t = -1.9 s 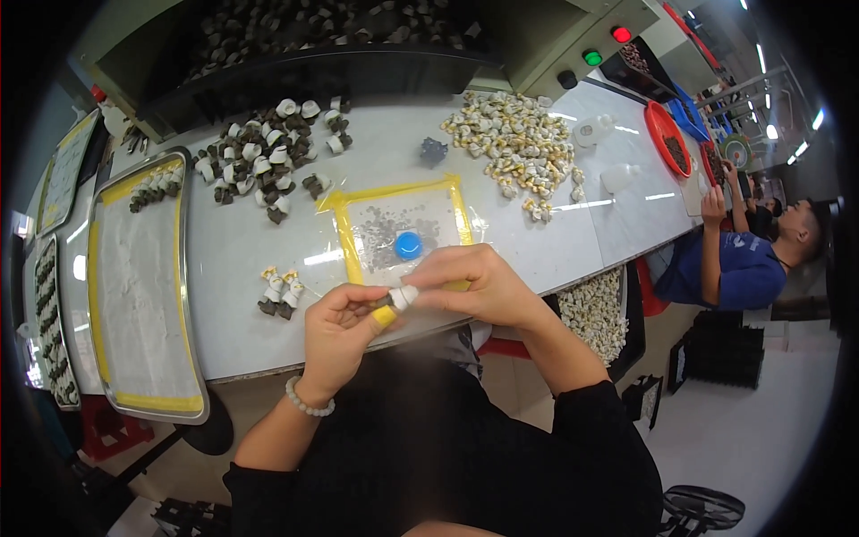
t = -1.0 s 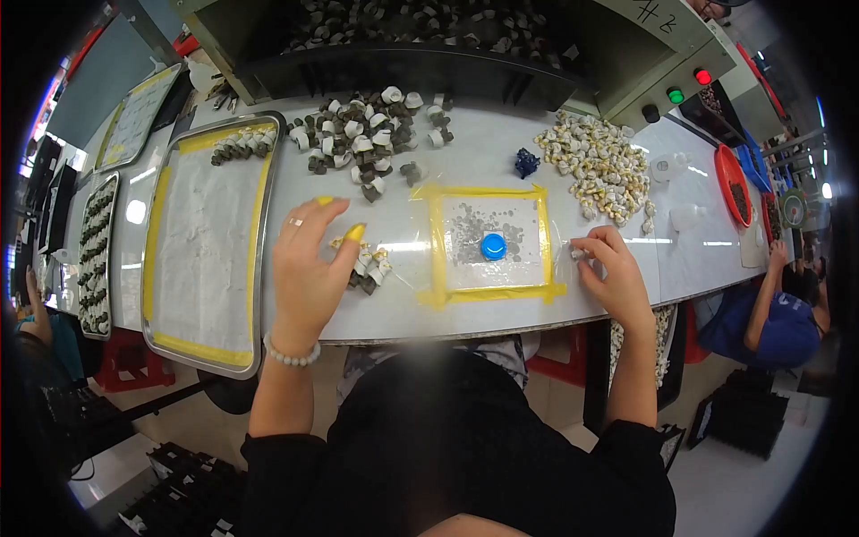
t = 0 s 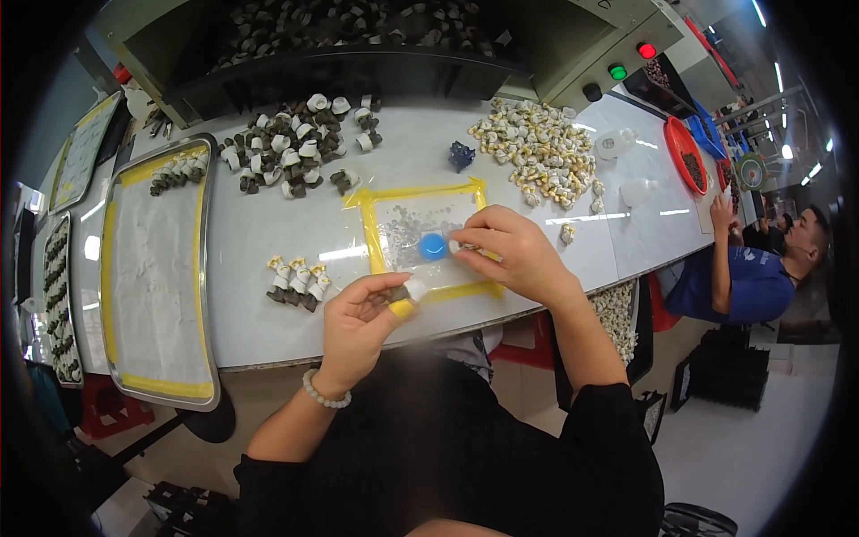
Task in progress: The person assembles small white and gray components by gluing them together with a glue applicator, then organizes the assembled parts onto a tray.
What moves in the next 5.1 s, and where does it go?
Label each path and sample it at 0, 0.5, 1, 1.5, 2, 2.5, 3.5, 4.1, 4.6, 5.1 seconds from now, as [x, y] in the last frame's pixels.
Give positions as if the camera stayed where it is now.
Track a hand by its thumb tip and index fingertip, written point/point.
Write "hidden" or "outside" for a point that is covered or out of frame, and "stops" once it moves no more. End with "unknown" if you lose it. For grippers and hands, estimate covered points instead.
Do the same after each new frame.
white and gray figurine body: [408, 291] [408, 288] [409, 285] [414, 290] [251, 275] [270, 282] [267, 275] [270, 274] [270, 268] hidden
white and gold figurine top: [458, 246] [438, 247] [439, 277] [430, 286] [260, 258] [275, 261] [279, 256] [276, 253] [280, 249] hidden
left hand: [406, 303]/[403, 274] [407, 303]/[403, 276] [402, 299]/[401, 276] [403, 302]/[404, 281] [256, 290]/[244, 271] [265, 304]/[262, 279] [262, 296]/[267, 263] [278, 304]/[274, 269] [321, 303]/[301, 268] [309, 310]/[285, 280]
right hand: [467, 254]/[462, 235] [449, 256]/[440, 239] [446, 287]/[435, 261] [438, 298]/[426, 276] [476, 291]/[469, 271] [350, 296]/[328, 278] [346, 292]/[322, 282] [342, 291]/[324, 280] [342, 292]/[334, 279] [358, 321]/[345, 303]

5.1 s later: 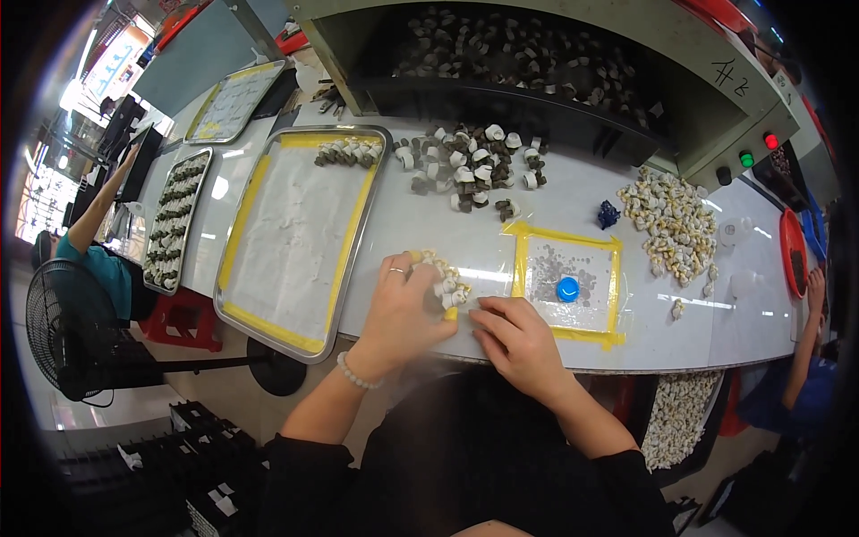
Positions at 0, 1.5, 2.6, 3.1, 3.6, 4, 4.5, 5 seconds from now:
white and gray figurine with gold trim: [455, 297] [326, 151] stops
white and gray figurine with gold trim: [447, 285] [315, 151] stops
white and gray figurine with gold trim: [440, 271] [303, 151] stops
white and gray figurine body: hidden hidden [443, 260] [455, 272] [455, 285] [494, 301] [530, 305] [540, 311]
white and gold figurine top: hidden hidden [603, 308] [611, 315] [581, 293] [571, 288] [576, 292] [561, 310]
left hand: [441, 310]/[431, 278] [430, 187]/[443, 138] [444, 277]/[446, 250] [445, 290]/[451, 262] [464, 294]/[467, 273] [492, 298]/[513, 291] [527, 312]/[533, 293] [529, 318]/[531, 297]
right hand: [482, 333]/[478, 314] [548, 346]/[545, 331] [603, 320]/[608, 300] [612, 327]/[615, 307] [586, 305]/[587, 286] [577, 298]/[573, 281] [579, 305]/[578, 281] [563, 321]/[563, 295]

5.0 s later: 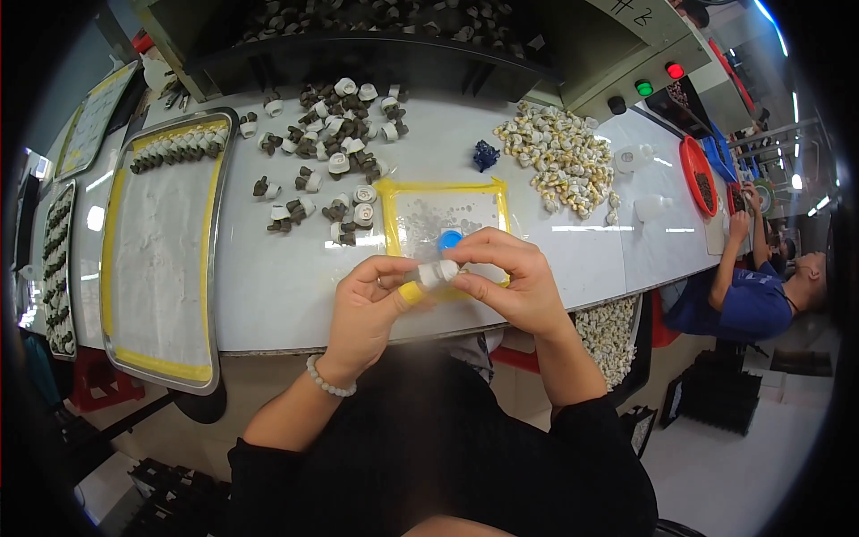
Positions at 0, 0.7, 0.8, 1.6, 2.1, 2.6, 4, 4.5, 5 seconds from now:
white and gray figurine body: [425, 275] [399, 293] [338, 288] [275, 286] stops
white and gold figurine top: [448, 270] [414, 285] [346, 273] [283, 263] stops
white and gray figurine body: [344, 234] [344, 234] [344, 234] [356, 241] [363, 245] [364, 253] [430, 296] [368, 295] [297, 293]
white and gold figurine top: hidden hidden hidden [497, 262] [503, 251] [459, 242] [445, 292] hidden hidden
white and gray figurine body: [362, 215] [362, 215] [362, 215] [362, 215] [362, 215] [362, 215] [362, 215] [362, 215] [372, 236]
white and gold figurine top: hidden hidden hidden hidden hidden hidden hidden [551, 182] [531, 191]
left hand: [415, 286]/[412, 262] [389, 306]/[385, 286] [336, 306]/[328, 286] [370, 274]/[368, 256] [366, 263]/[352, 232] [373, 273]/[361, 244] [415, 308]/[416, 287] [334, 277]/[328, 242] [362, 251]/[377, 231]
right hand: [454, 282]/[447, 253] [489, 268]/[483, 245] [532, 225]/[536, 207] [510, 263]/[516, 248] [508, 259]/[507, 242] [466, 250]/[462, 233] [461, 292]/[449, 271] [548, 184]/[552, 176] [533, 202]/[536, 188]

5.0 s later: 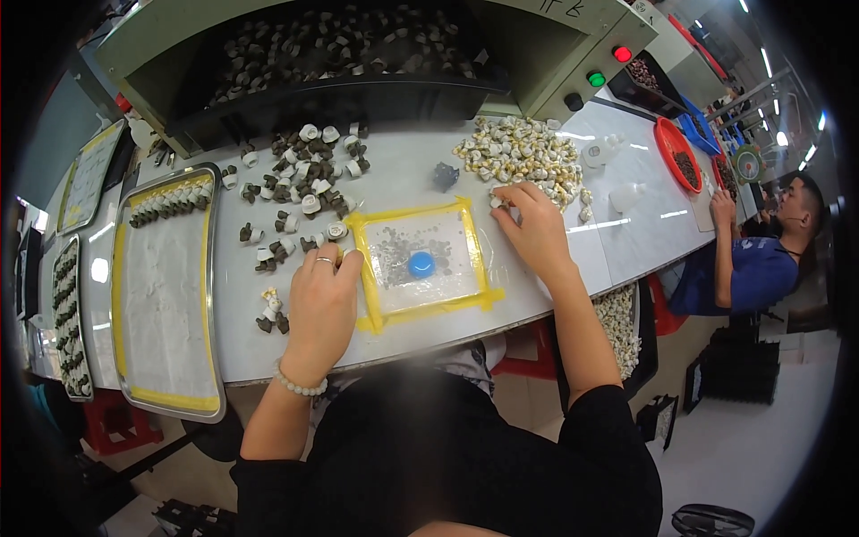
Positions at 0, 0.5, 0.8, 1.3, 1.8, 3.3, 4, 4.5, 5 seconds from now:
white and gray figurine body: [349, 265] [358, 282] [374, 298] [397, 300] [398, 297] [254, 312] stops
white and gold figurine top: [498, 203] [475, 254] [456, 261] [424, 263] [419, 287] [255, 299] stops
white and gray figurine body: hidden hidden hidden hidden hidden hidden [329, 292] [398, 295] [400, 297]
white and gold figurine top: hidden hidden hidden hidden hidden [474, 246] [447, 258] [430, 262] [419, 291]
left hand: [343, 281]/[353, 261] [350, 301]/[353, 269] [375, 319]/[369, 290] [400, 316]/[394, 285] [396, 314]/[389, 286] [263, 314]/[252, 289] [322, 305]/[317, 277] [392, 306]/[386, 286] [392, 311]/[387, 287]
right hand: [501, 213]/[503, 199] [488, 262]/[480, 246] [468, 267]/[459, 249] [438, 270]/[427, 257] [434, 291]/[421, 272] [480, 251]/[476, 233] [456, 266]/[449, 249] [443, 268]/[430, 253] [430, 298]/[416, 275]

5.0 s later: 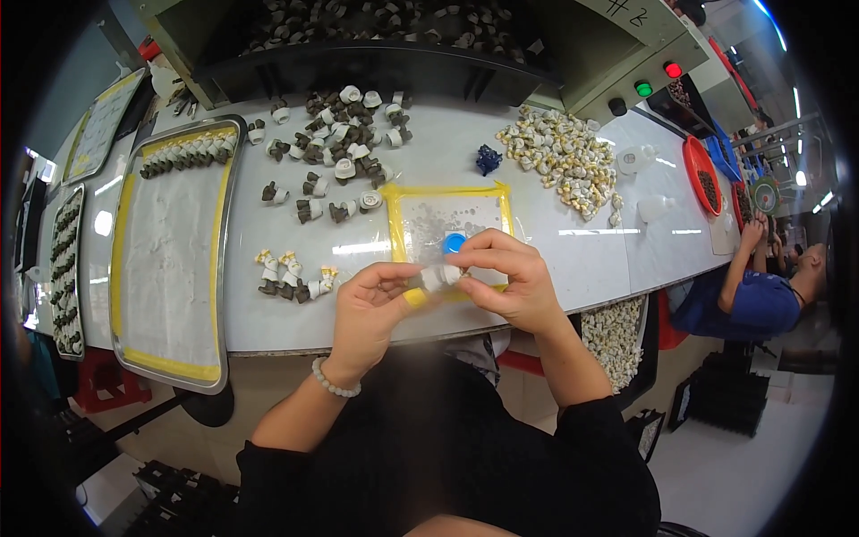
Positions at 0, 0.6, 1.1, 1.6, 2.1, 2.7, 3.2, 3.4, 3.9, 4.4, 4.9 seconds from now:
white and gray figurine body: [428, 278] [430, 281] [430, 280] [430, 279] [431, 278] [433, 290] [331, 313] [322, 309] [323, 302] [328, 302] [333, 301]
white and gold figurine top: [451, 274] [448, 277] [474, 240] [466, 245] [455, 271] [447, 285] hidden hidden hidden hidden [340, 285]
left hand: [418, 292]/[415, 267] [419, 295]/[416, 270] [422, 294]/[417, 269] [422, 293]/[417, 268] [420, 291]/[418, 267] [422, 302]/[424, 281] [280, 283]/[259, 259] [296, 278]/[282, 258] [303, 279]/[301, 253] [344, 313]/[318, 257] [344, 309]/[327, 267]
right hand: [461, 283]/[451, 257] [462, 288]/[448, 265] [486, 248]/[477, 232] [478, 254]/[467, 236] [464, 279]/[453, 255] [459, 296]/[444, 272] [368, 310]/[350, 299] [362, 306]/[344, 295] [360, 303]/[346, 290] [360, 302]/[348, 290] [372, 304]/[358, 291]

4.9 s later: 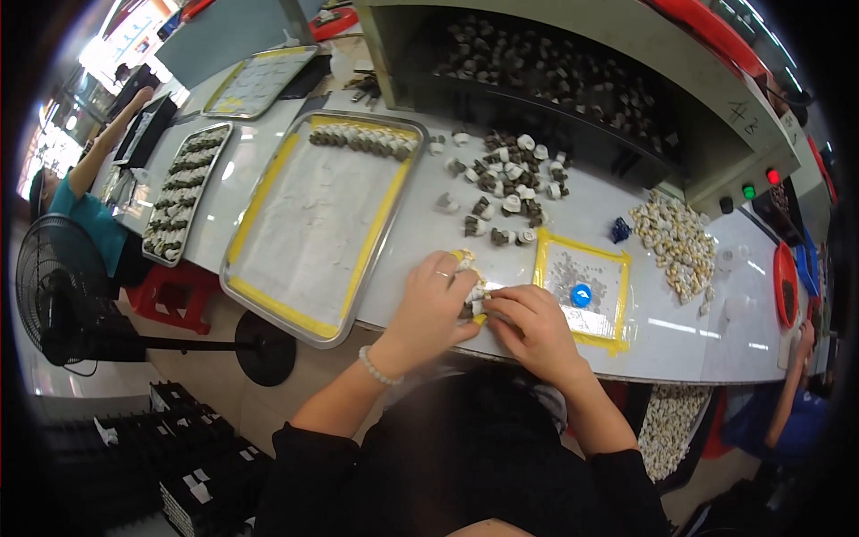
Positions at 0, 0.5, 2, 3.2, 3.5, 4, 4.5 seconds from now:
white and gray figurine body: [472, 307] [473, 306] [373, 167] [410, 174] stops
white and gold figurine top: [485, 295] [488, 298] [388, 161] [418, 163] stops
white and gray figurine body: hidden hidden hidden [483, 263] [482, 264] [540, 309] [542, 311]
white and gold figurine top: hidden hidden hidden [670, 288] [652, 272] [642, 286] [609, 299]
left hand: [471, 319]/[474, 278] [473, 310]/[468, 264] [388, 178]/[359, 161] [483, 278]/[485, 251] [482, 282]/[480, 258] [536, 319]/[541, 295] [534, 320]/[540, 298]
right hand: [499, 322]/[493, 307] [516, 337]/[512, 323] [506, 339]/[502, 329] [663, 285]/[672, 277] [652, 278]/[660, 272] [648, 297]/[649, 285] [613, 310]/[612, 293]

